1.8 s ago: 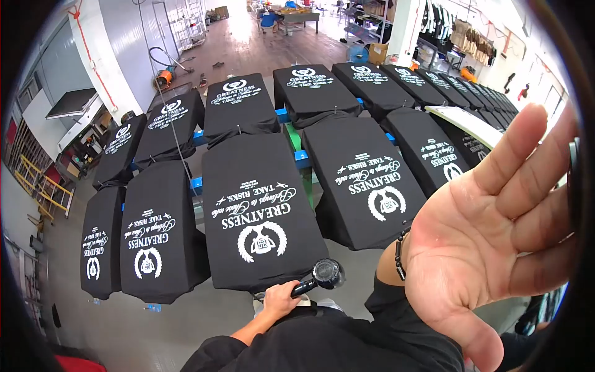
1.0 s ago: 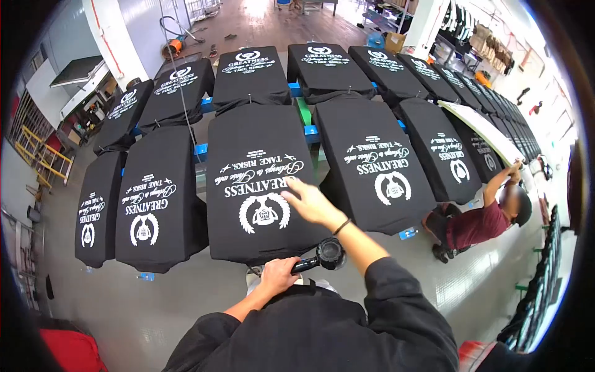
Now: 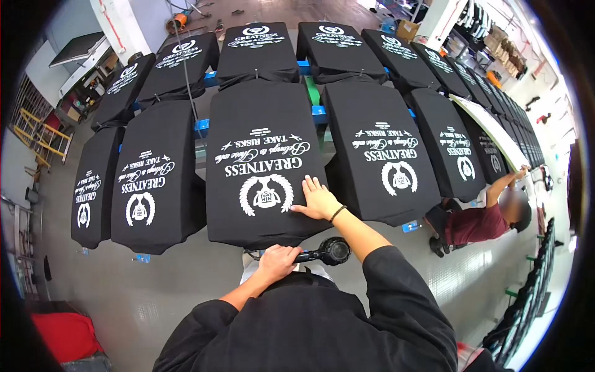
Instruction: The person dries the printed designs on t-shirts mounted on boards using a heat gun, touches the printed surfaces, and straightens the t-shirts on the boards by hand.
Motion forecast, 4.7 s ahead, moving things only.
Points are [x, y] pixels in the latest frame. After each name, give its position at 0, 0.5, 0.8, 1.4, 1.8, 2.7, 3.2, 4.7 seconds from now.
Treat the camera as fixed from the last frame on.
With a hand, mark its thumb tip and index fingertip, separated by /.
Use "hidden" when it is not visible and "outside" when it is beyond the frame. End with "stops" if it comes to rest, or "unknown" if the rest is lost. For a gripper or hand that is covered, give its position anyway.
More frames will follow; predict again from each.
right hand: [292, 209]/[306, 180] [312, 194]/[315, 182] [352, 207]/[352, 200] [345, 208]/[347, 208] stops

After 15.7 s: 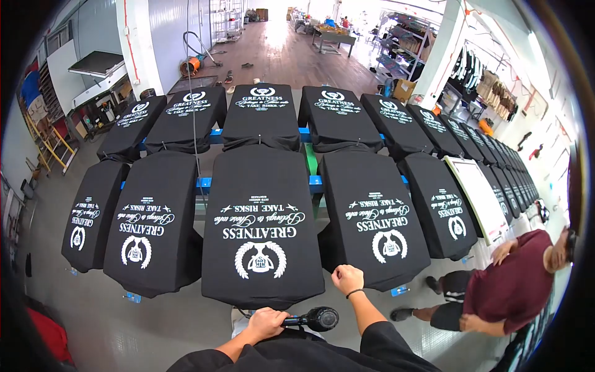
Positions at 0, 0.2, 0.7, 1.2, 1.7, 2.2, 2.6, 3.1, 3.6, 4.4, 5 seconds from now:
black heat gun: [315, 319] [315, 319] [317, 323] [321, 307] [324, 311] [320, 326] [317, 328] [290, 323] [279, 316] [271, 326] [271, 326]
left hand: [283, 323]/[287, 318] [283, 323]/[287, 317] [286, 326]/[288, 318] [289, 318]/[289, 308] [293, 325]/[295, 312] [290, 326]/[295, 322] [291, 327]/[294, 322] [283, 325]/[281, 321] [288, 332]/[289, 328] [239, 322]/[240, 318] [191, 280]/[193, 279]

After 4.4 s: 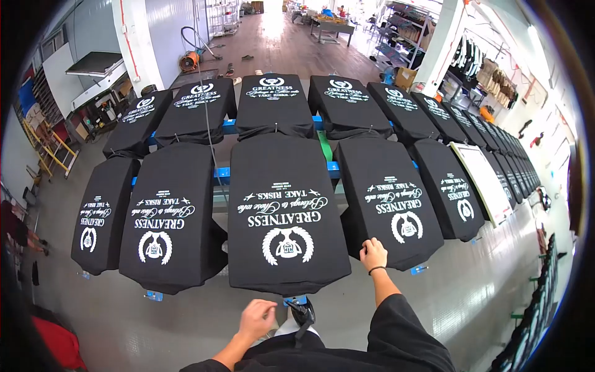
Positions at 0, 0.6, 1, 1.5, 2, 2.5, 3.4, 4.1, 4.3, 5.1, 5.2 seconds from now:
left hand: [273, 309]/[275, 305] [217, 272]/[218, 271] [218, 276]/[216, 274] stops

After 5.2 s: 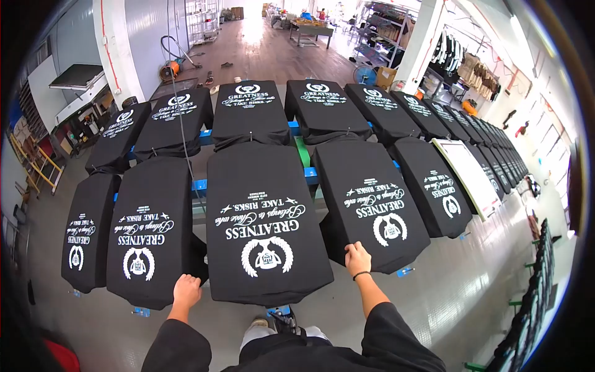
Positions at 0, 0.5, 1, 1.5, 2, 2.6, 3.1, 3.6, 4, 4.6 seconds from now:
right hand: [349, 251]/[348, 250] outside/[291, 369] unknown

